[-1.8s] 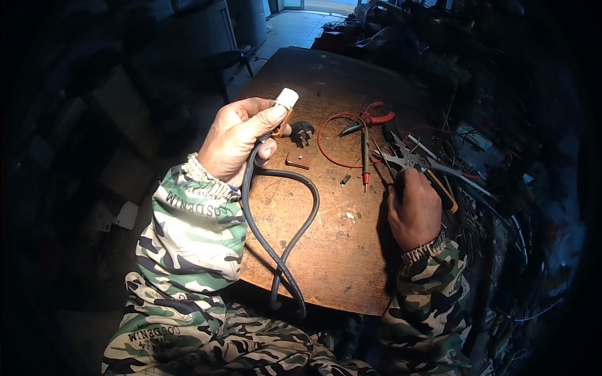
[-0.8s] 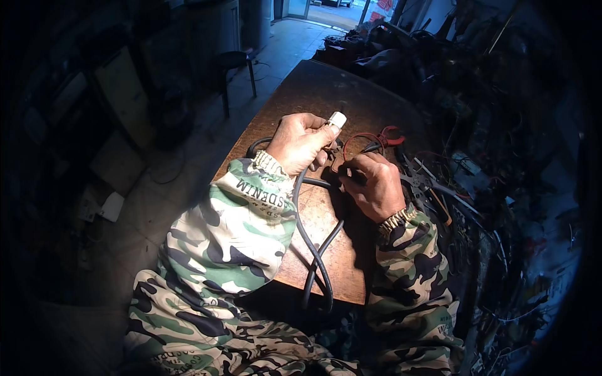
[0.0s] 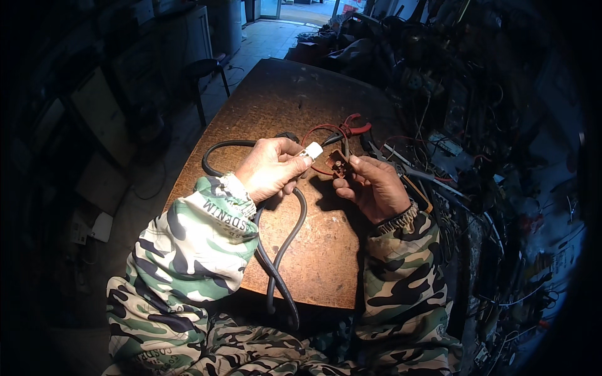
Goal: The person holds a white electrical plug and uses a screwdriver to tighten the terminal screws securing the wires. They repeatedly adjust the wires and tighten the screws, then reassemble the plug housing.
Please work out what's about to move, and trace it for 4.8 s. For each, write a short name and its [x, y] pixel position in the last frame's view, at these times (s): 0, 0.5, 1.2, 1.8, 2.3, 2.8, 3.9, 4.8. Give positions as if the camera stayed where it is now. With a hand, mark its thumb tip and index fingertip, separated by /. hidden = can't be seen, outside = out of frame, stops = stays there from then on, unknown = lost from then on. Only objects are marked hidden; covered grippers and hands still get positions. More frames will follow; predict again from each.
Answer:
brown plug housing cover: [339, 164] [335, 169] [332, 172] [334, 173] [332, 172] [333, 173] [329, 173] hidden
left hand: [310, 161]/[302, 156] [310, 177]/[310, 157] [309, 178]/[308, 160] [311, 177]/[309, 162] [310, 174]/[307, 161] [308, 174]/[309, 165] [299, 173]/[308, 167] [313, 172]/[308, 155]
right hand: [355, 156]/[343, 162] [350, 159]/[339, 165] [348, 160]/[336, 163] [349, 162]/[337, 165] [347, 161]/[335, 163] [347, 161]/[333, 163] [345, 162]/[333, 154] [322, 196]/[328, 189]

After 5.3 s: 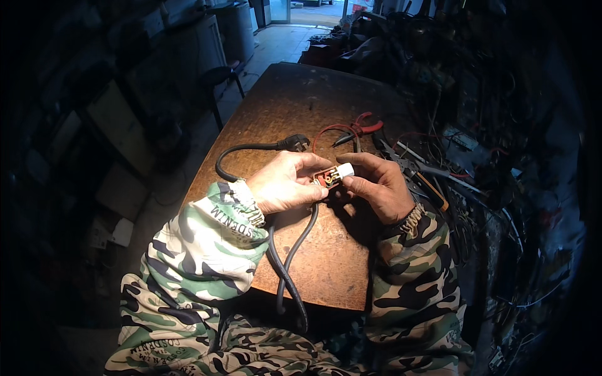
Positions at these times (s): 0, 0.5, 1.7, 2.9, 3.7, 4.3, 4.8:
left hand: [329, 190]/[332, 166] [326, 193]/[326, 169] [331, 192]/[329, 190] [335, 193]/[330, 195] [334, 194]/[329, 186] stops
right hand: [346, 177]/[339, 158] [343, 182]/[336, 165] [347, 165]/[338, 168] [351, 164]/[342, 169] [350, 163]/[340, 165] [348, 169]/[340, 163] [346, 169]/[340, 162]

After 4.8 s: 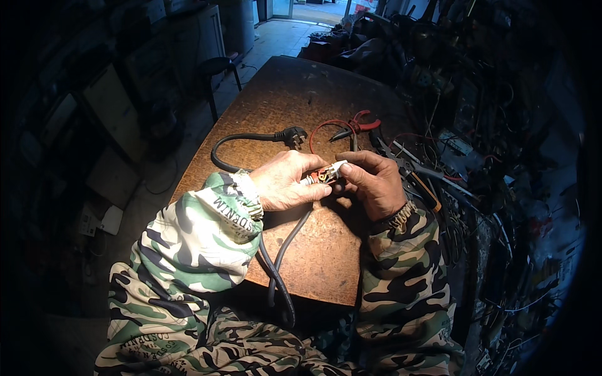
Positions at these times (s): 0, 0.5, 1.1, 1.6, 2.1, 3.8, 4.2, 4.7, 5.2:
white-tipped plug with black power cord: [328, 174] [328, 174] [326, 175] [324, 176] [323, 173] [321, 152] [319, 151] [322, 160] [321, 155]
brown plug housing cover: hidden hidden hidden hidden hidden [324, 182] [328, 181] [321, 190] [330, 171]
left hand: [330, 192]/[326, 176] [330, 193]/[332, 180] [331, 192]/[332, 177] [330, 194]/[330, 179] [323, 191]/[319, 172] [312, 167]/[314, 151] [311, 167]/[313, 151] [323, 181]/[314, 157] [322, 174]/[319, 155]
right hand: [344, 165]/[338, 157] [343, 167]/[337, 159] [343, 165]/[335, 163] [339, 168]/[333, 162] [340, 166]/[336, 153] [330, 196]/[336, 171] [333, 189]/[341, 161] [325, 195]/[327, 166] [339, 184]/[343, 165]

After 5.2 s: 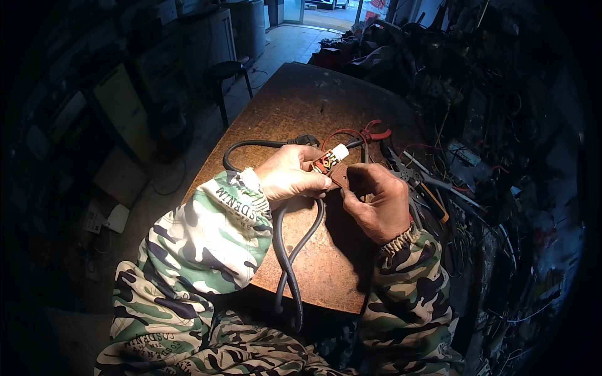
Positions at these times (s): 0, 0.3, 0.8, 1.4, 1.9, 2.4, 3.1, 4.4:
white-tipped plug with black power cord: [330, 160] [335, 175] [330, 182] [333, 172] [335, 166] [336, 146] [325, 158] [338, 155]
brown plug housing cover: [340, 177] [348, 178] [343, 182] [341, 204] hidden hidden hidden hidden
left hand: [331, 179]/[328, 161] [321, 191]/[333, 175] [323, 197]/[338, 180] [320, 168]/[332, 168] [329, 175]/[339, 168] [322, 151]/[335, 149] [326, 143]/[332, 147] [348, 181]/[337, 162]
right hand: [348, 190]/[353, 171] [363, 193]/[359, 165] [363, 195]/[358, 170] [359, 214]/[358, 198] [353, 192]/[356, 178] [313, 187]/[324, 195] [322, 190]/[323, 193] [331, 187]/[338, 179]

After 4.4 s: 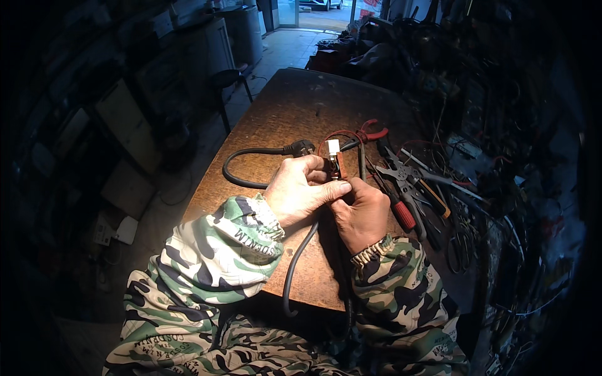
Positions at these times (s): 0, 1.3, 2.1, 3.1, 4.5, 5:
white-tipped plug with black power cord: [336, 162] [319, 145] [314, 144] [308, 143] [328, 149] [345, 167]
red-handled screwdriver: [398, 206] [385, 190] [383, 180] [377, 174] [389, 181] hidden
left hand: [346, 188]/[335, 169] [312, 151]/[325, 152] [325, 160]/[323, 157] [313, 160]/[313, 159] [326, 162]/[322, 156] [335, 185]/[326, 166]
right hand: [331, 193]/[337, 185] [386, 197]/[397, 194] [390, 187]/[391, 176] [385, 180]/[389, 174] [395, 187]/[406, 178] [350, 210]/[357, 197]

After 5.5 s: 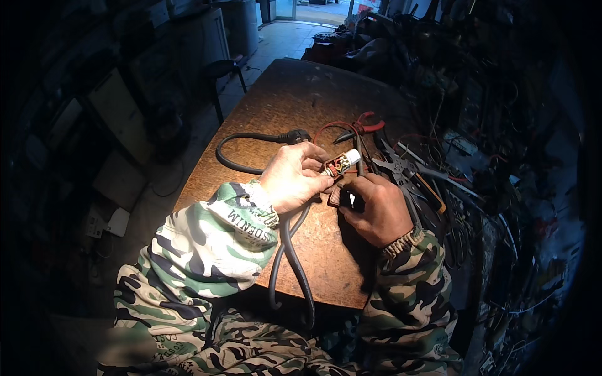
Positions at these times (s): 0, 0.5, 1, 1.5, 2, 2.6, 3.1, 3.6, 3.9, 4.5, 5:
white-tipped plug with black power cord: [341, 164] [338, 185] [342, 194] [340, 191] [355, 193] [355, 191] [354, 192] stops
brown plug housing cover: [340, 196] [347, 188] [346, 194] [341, 190] [349, 187] [348, 188] [347, 189] [346, 190] [344, 189] [342, 191] [346, 196]
left hand: [329, 180]/[324, 158] [334, 196]/[340, 175] [331, 202]/[344, 183] [341, 201]/[338, 183] [340, 203]/[341, 182] [344, 204]/[341, 188] [344, 207]/[343, 193] [343, 204]/[342, 193] [342, 204]/[340, 190] [343, 204]/[342, 196] [334, 198]/[341, 204]
right hand: [346, 207]/[350, 186] [362, 201]/[359, 174] [364, 207]/[355, 181] [353, 205]/[349, 174] [356, 202]/[353, 180] [357, 199]/[354, 181] [359, 199]/[354, 183] [358, 200]/[354, 185] [356, 198]/[352, 184] [355, 196]/[350, 186] [349, 211]/[344, 185]

